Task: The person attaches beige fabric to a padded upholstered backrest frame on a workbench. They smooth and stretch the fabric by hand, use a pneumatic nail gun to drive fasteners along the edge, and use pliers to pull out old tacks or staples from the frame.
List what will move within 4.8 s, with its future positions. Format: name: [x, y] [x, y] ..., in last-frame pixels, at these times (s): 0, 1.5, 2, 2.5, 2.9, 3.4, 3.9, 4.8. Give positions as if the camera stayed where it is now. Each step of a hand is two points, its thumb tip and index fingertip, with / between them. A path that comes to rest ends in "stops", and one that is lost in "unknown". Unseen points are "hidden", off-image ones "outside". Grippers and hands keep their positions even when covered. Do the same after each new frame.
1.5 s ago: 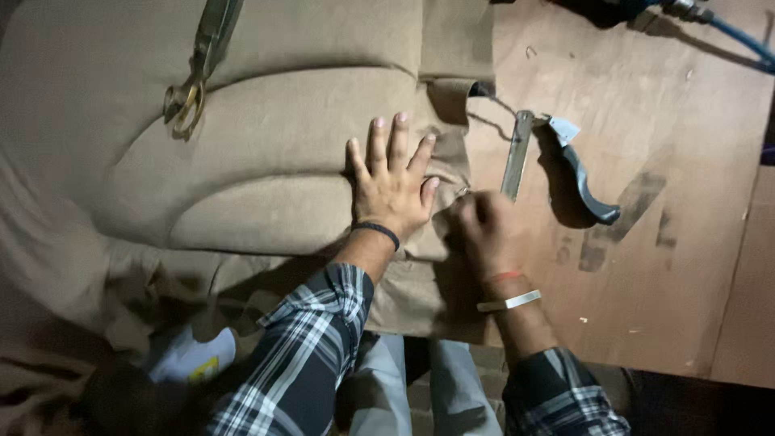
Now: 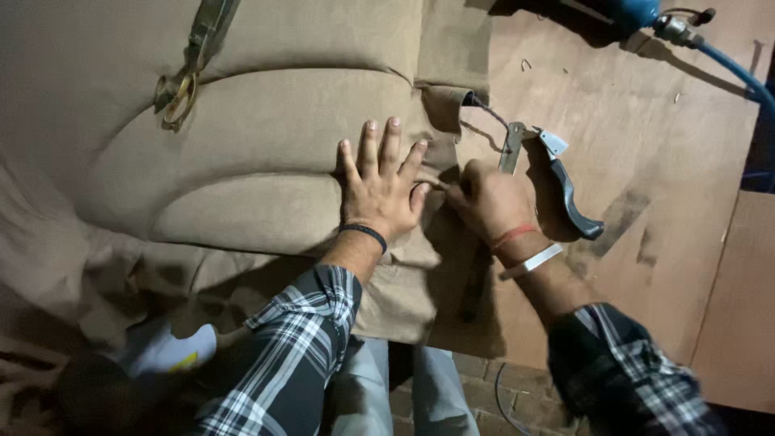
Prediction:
left hand: [424, 187]/[423, 139] [438, 189]/[435, 141] [444, 192]/[446, 146] [424, 176]/[425, 126] [327, 166]/[321, 159] [219, 173]/[221, 172] [415, 200]/[409, 178] [417, 177]/[411, 177]
right hand: [449, 196]/[463, 188] [470, 198]/[484, 189] [518, 216]/[510, 211] [478, 149]/[480, 151] [420, 165]/[447, 138] [444, 182]/[450, 157] [460, 188]/[470, 167] [515, 143]/[510, 170]

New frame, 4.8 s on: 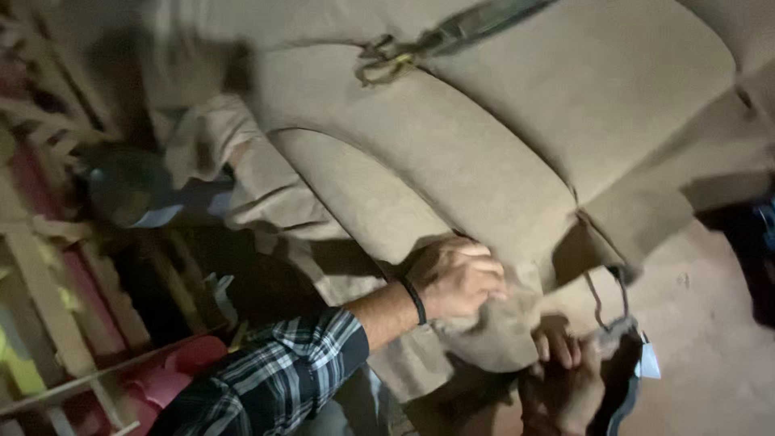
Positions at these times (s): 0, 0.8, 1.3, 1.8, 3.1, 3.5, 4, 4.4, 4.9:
left hand: [502, 295]/[497, 291] [469, 258]/[468, 257] [387, 189]/[394, 181] [473, 278]/[480, 271] [484, 299]/[481, 287] [484, 296]/[484, 290] [488, 294]/[495, 278] [482, 286]/[478, 198] [475, 278]/[475, 197]
right hand: [602, 335]/[577, 353] [544, 347]/[527, 348] [517, 365]/[507, 353] [524, 361]/[517, 352] [577, 351]/[547, 357] [518, 313]/[511, 316] [496, 304]/[495, 318] [489, 295]/[509, 315] [483, 289]/[502, 303]

